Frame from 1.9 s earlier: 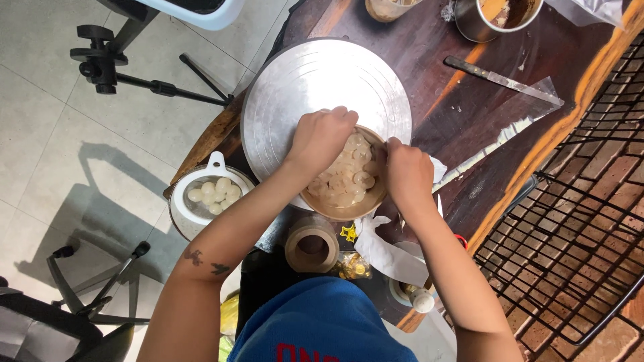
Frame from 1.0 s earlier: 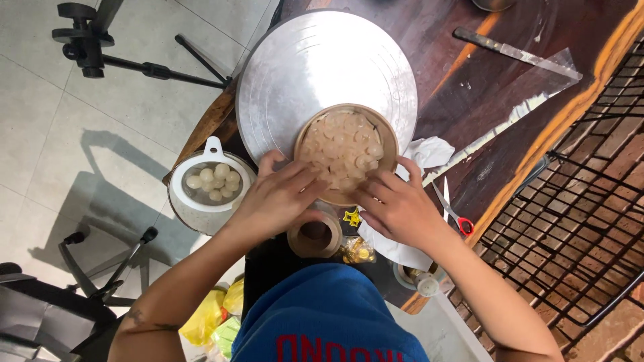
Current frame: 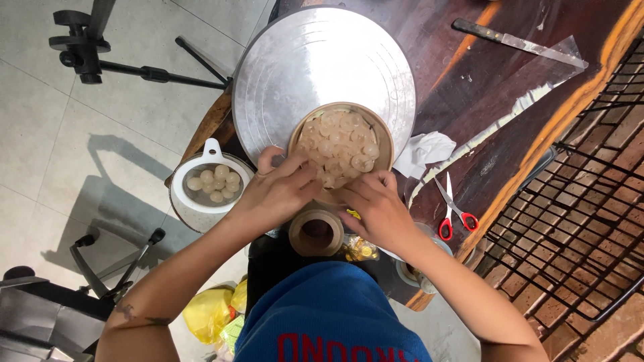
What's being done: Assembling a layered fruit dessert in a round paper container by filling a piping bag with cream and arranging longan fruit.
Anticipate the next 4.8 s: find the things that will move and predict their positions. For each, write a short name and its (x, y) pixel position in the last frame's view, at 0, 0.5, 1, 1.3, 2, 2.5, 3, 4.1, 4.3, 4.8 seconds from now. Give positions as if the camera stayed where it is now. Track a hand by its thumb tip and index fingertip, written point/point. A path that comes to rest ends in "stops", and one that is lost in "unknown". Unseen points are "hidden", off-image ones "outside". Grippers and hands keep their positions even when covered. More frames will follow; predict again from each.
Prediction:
left hand: (305, 196)/(310, 191) (312, 195)/(307, 191) (312, 200)/(307, 189) (310, 201)/(309, 186) (300, 193)/(303, 188) (312, 201)/(317, 195) (315, 203)/(315, 199) (313, 195)/(306, 173) (302, 147)/(287, 118) (298, 133)/(293, 119)
right hand: (340, 216)/(337, 197) (327, 218)/(320, 192) (328, 215)/(326, 187) (331, 213)/(324, 180) (330, 212)/(330, 198) (346, 209)/(343, 196) (350, 207)/(348, 194) (353, 205)/(358, 182) (351, 150)/(351, 127) (359, 116)/(360, 97)

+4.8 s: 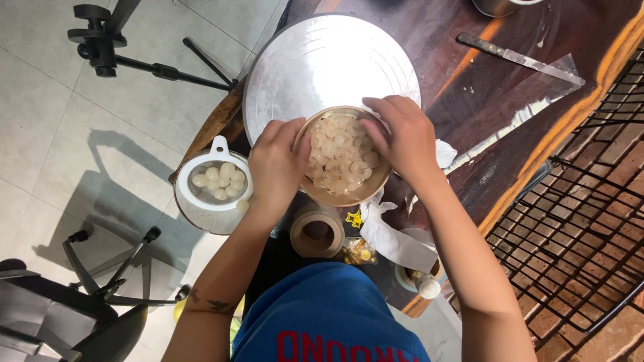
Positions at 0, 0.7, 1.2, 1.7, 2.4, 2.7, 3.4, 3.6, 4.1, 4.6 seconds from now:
clear plastic strip with cream on its edge: hidden hidden hidden hidden hidden hidden (374, 192) (403, 202) (546, 220) (481, 207)
left hand: (307, 134)/(303, 121) (281, 160)/(275, 151) (297, 200)/(294, 193) (287, 194)/(284, 192) (305, 175)/(297, 177) (302, 176)/(294, 176) (374, 183)/(358, 185) (429, 195)/(411, 203) (555, 223)/(541, 221) (577, 173)/(566, 165)
right hand: (367, 121)/(369, 103) (414, 198)/(416, 190) (460, 237)/(461, 231) (435, 243)/(437, 236) (397, 239)/(397, 232) (391, 238)/(392, 230) (384, 224)/(400, 203) (369, 220)/(400, 182) (537, 245)/(557, 246) (479, 216)/(486, 213)

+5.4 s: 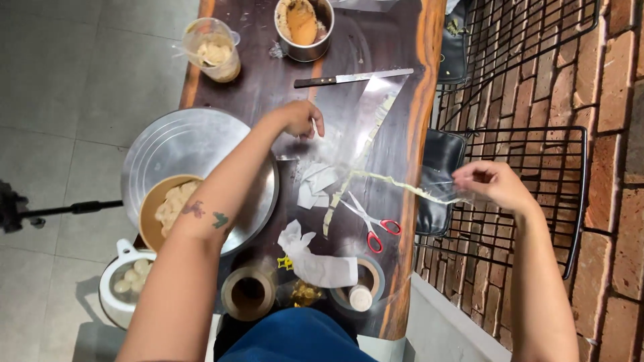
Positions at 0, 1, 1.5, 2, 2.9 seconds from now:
long metal spatula with dark handle: (353, 77) (357, 72) (370, 53) (393, 94) (432, 162)
clear plastic strip with cream on its edge: (387, 176) (332, 108) (335, 117) (334, 107) (341, 83)
left hand: (308, 131)/(318, 134) (302, 161)/(307, 153) (301, 162)/(305, 155) (299, 161)/(302, 154) (330, 62)/(336, 42)
right hand: (466, 180)/(457, 177) (323, 73)/(322, 68) (330, 60)/(328, 55) unknown

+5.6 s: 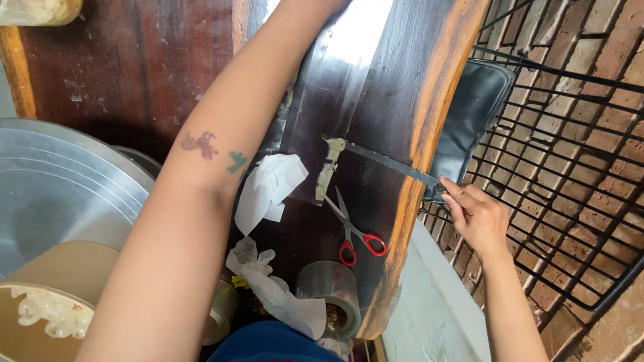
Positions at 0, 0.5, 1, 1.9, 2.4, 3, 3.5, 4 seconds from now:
long metal spatula with dark handle: (397, 167) (390, 177) (425, 216) (186, 309) (149, 312) outside outside (450, 122)
right hand: (444, 195)/(443, 178) (438, 201)/(436, 186) (469, 255)/(467, 235) outside outside outside outside (492, 220)/(494, 202)

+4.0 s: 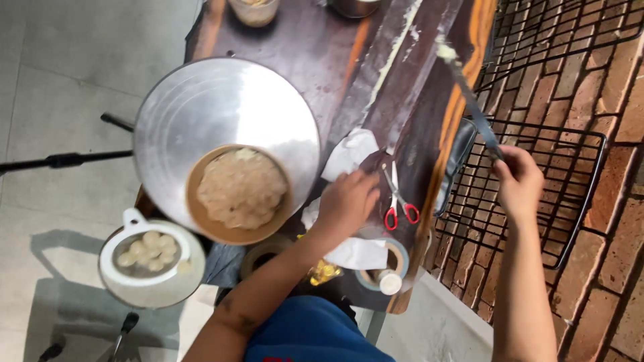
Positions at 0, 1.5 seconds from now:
long metal spatula with dark handle: (473, 106) (438, 78)
left hand: (376, 195)/(377, 180) (398, 7)/(395, 3)
right hand: (497, 161)/(499, 148) (468, 96)/(471, 87)

